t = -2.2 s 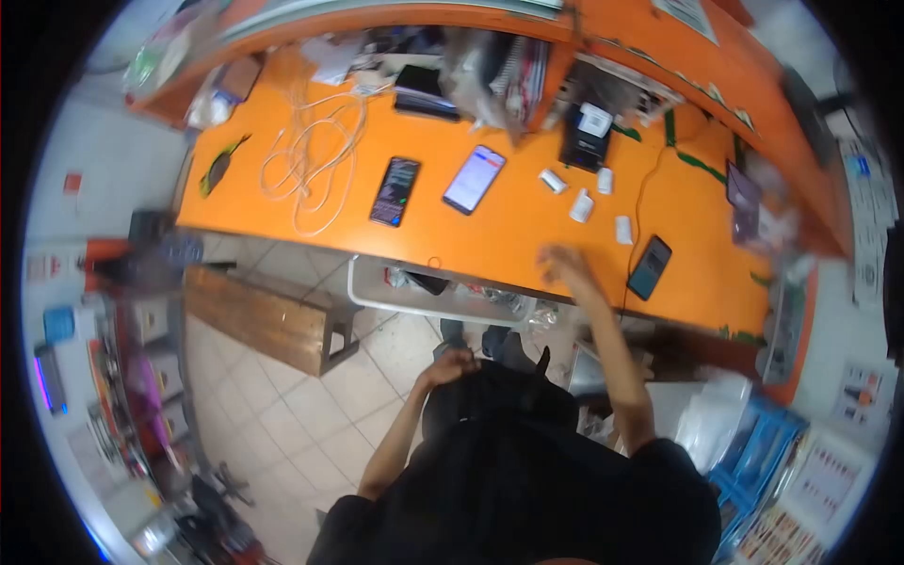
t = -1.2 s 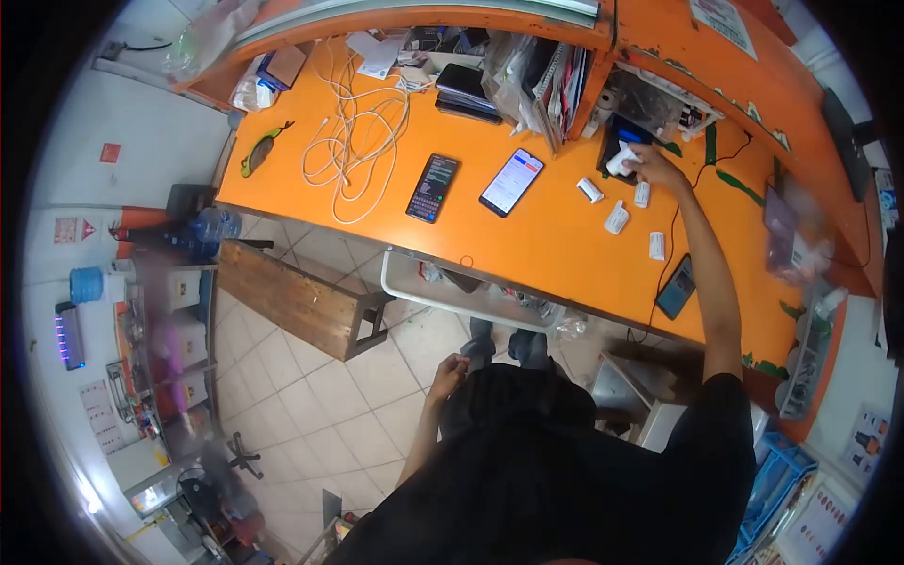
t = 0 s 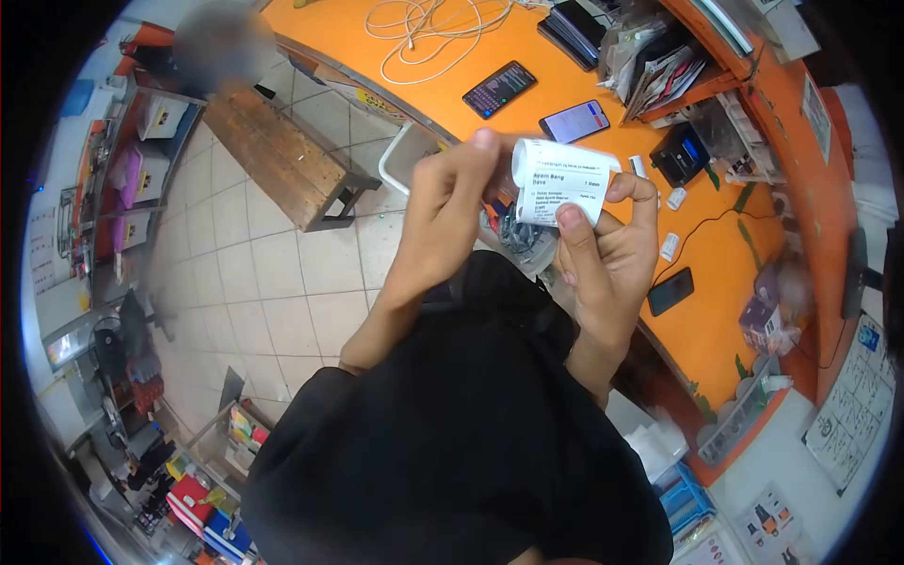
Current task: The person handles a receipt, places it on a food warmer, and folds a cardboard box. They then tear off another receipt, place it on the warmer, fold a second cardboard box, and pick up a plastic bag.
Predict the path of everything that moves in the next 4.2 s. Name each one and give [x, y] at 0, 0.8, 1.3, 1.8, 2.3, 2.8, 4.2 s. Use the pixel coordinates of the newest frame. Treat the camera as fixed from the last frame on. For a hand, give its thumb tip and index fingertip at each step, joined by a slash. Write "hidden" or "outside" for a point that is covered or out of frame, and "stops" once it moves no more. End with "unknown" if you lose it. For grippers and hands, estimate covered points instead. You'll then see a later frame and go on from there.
long white order receipt: [562, 184] [377, 210] [325, 199] [389, 246] [605, 344] [583, 479] outside
short white receipt piece: hidden hidden hidden [430, 140] [551, 81] hidden hidden
left hand: [488, 128]/[529, 154] [456, 163]/[475, 139] [316, 127]/[287, 59] [448, 201]/[460, 185] [574, 94]/[569, 99] [597, 362]/[592, 355] outside
right hand: [572, 207]/[607, 189] [450, 208]/[445, 206] [439, 249]/[435, 238] [452, 202]/[463, 213] [551, 283]/[556, 281] [580, 415]/[585, 418] [283, 531]/[292, 535]

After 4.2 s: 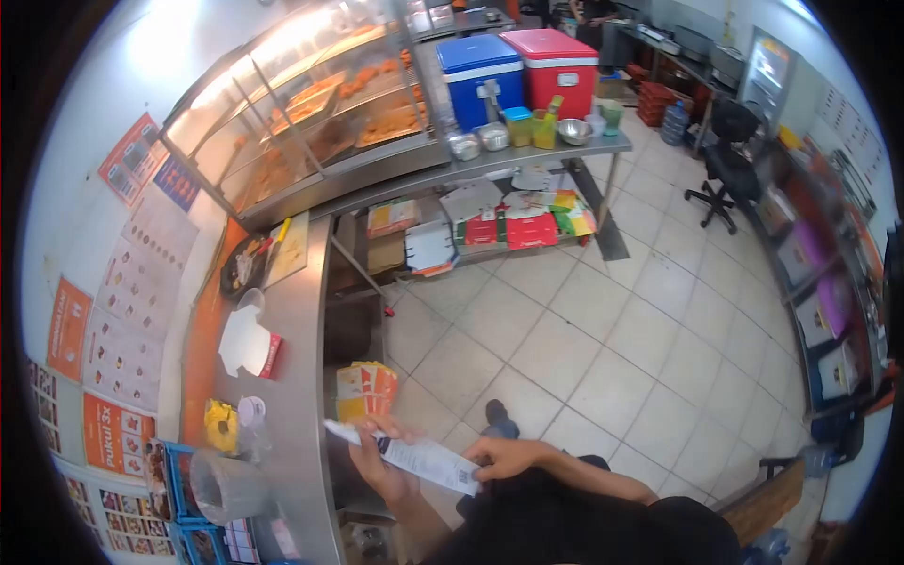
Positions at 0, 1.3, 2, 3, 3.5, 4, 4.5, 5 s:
long white order receipt: [412, 456] [337, 123] [314, 43] [315, 31] stops
left hand: [361, 427]/[372, 427] [319, 108]/[326, 108] [305, 48]/[301, 44] [303, 15]/[303, 7] [305, 10]/[307, 6] [307, 15]/[303, 12] stops
right hand: [475, 483]/[455, 480] [352, 134]/[349, 146] [328, 75]/[333, 79] [323, 44]/[321, 55] [326, 45]/[323, 49] [359, 74]/[361, 75] [352, 81]/[354, 83] [340, 81]/[342, 82]

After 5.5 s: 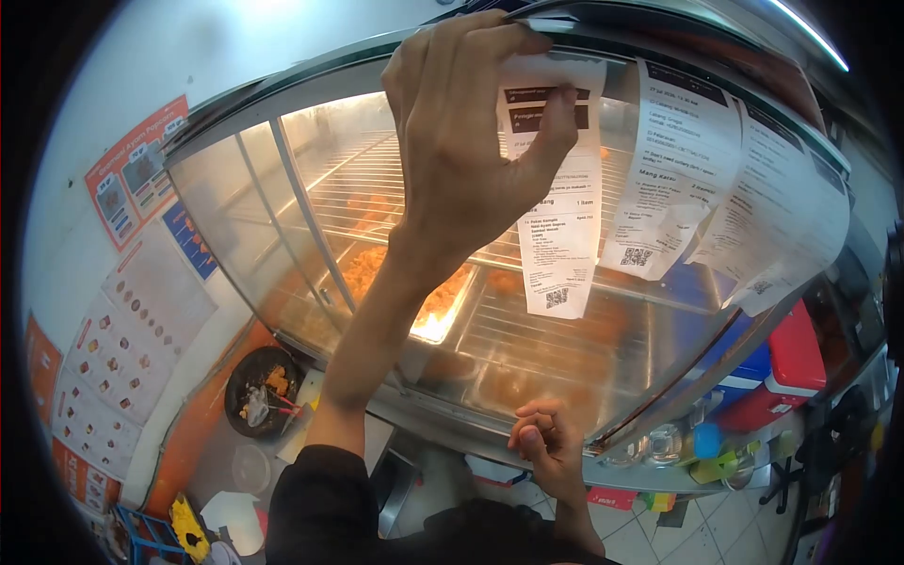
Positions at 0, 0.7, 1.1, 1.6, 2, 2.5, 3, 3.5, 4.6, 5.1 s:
long white order receipt: [562, 198] [539, 196] [570, 188] [555, 188] [540, 182] [534, 203] [557, 213] [591, 172] [594, 120] [594, 120]
left hand: [549, 84]/[537, 42] [549, 76]/[532, 42] [539, 78]/[536, 34] [534, 85]/[537, 42] [530, 76]/[530, 42] [547, 34]/[515, 27] [529, 62]/[523, 43] [534, 69]/[539, 46] [159, 38]/[169, 40] unknown
right hand: [522, 428]/[521, 413] [528, 430]/[524, 416] [511, 428]/[515, 410] [531, 325]/[576, 269] [559, 289]/[569, 274] [508, 307]/[524, 324] [555, 343]/[554, 332] [580, 403]/[600, 382] [499, 457]/[502, 445] unknown

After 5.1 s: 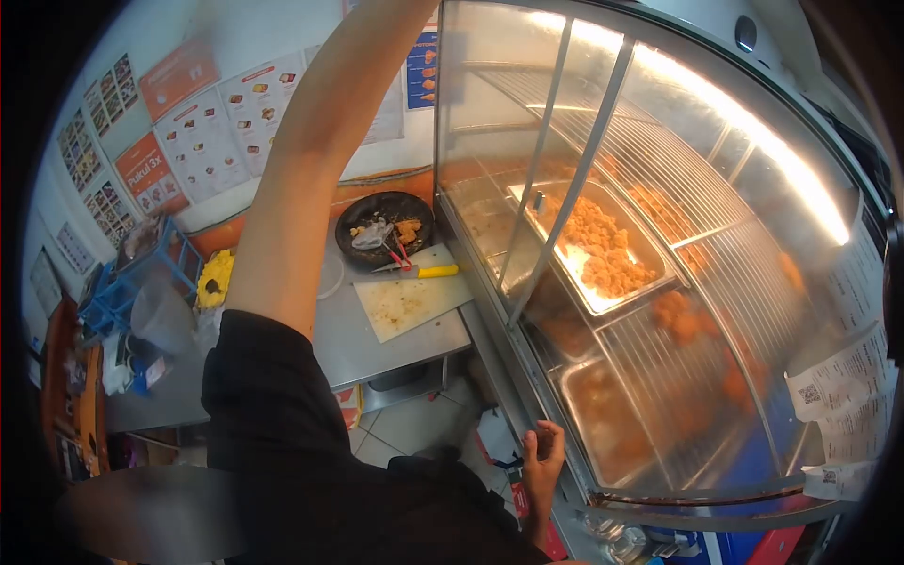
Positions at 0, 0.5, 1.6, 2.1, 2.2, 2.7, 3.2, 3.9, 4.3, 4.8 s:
red and green cardboard box: hidden hidden hidden hidden hidden outside [493, 82] [455, 412] [454, 458] [466, 438]

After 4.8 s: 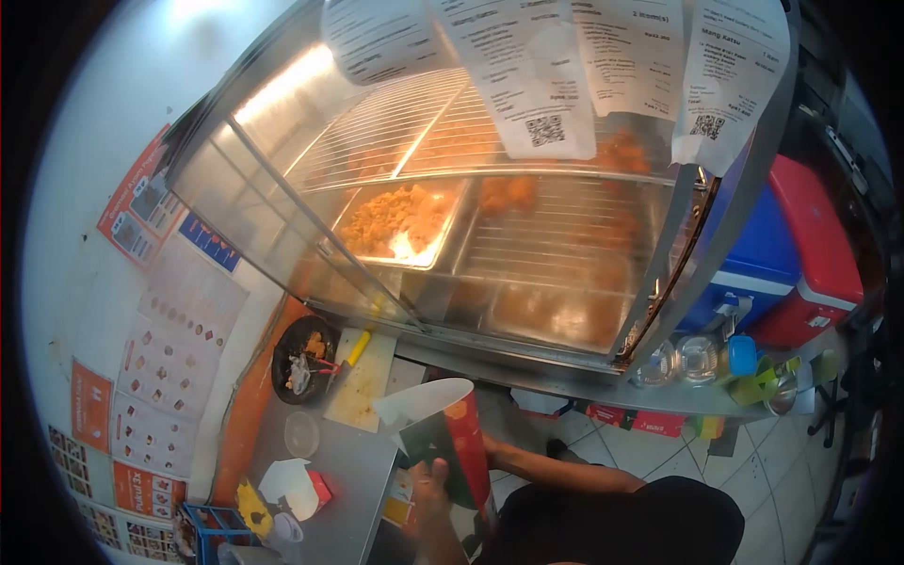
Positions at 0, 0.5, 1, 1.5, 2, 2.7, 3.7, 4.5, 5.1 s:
red and green cardboard box: [442, 438] [420, 506] outside outside outside [368, 530] [455, 453] [464, 443] outside
left hand: [437, 460]/[435, 436] [411, 528]/[431, 513] outside outside outside [353, 525]/[370, 522] [475, 477]/[466, 434] [485, 472]/[480, 439] outside
right hand: [453, 410]/[428, 420] [402, 472]/[391, 482] outside outside outside [395, 546]/[384, 540] [472, 428]/[481, 424] [507, 427]/[517, 415] [408, 558]/[413, 556]

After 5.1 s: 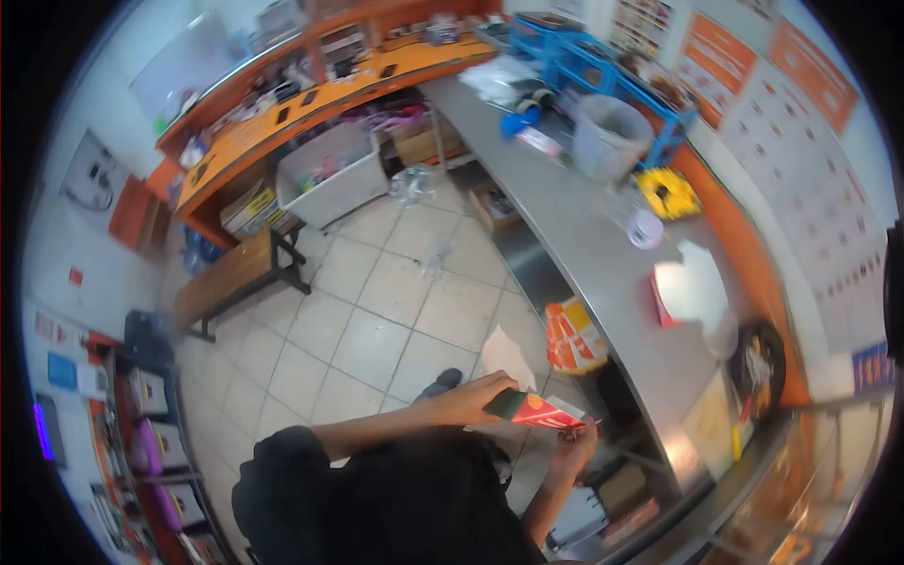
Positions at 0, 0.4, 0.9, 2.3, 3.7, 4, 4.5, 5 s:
red and green cardboard box: [525, 398] [335, 225] [263, 168] [315, 57] [332, 51] [331, 48] [330, 67] [329, 100]
left hand: [498, 423]/[515, 391] [328, 255]/[338, 252] [271, 190]/[274, 188] [308, 72]/[314, 68] [320, 56]/[324, 61] [313, 64]/[315, 70] [307, 85]/[311, 89] [297, 104]/[297, 111]
right hand: [588, 420]/[584, 421] [353, 264]/[359, 245] [279, 170]/[288, 161] [322, 62]/[325, 61] [343, 57]/[339, 54] [339, 45]/[340, 43] [340, 62]/[342, 64] [370, 64]/[370, 64]

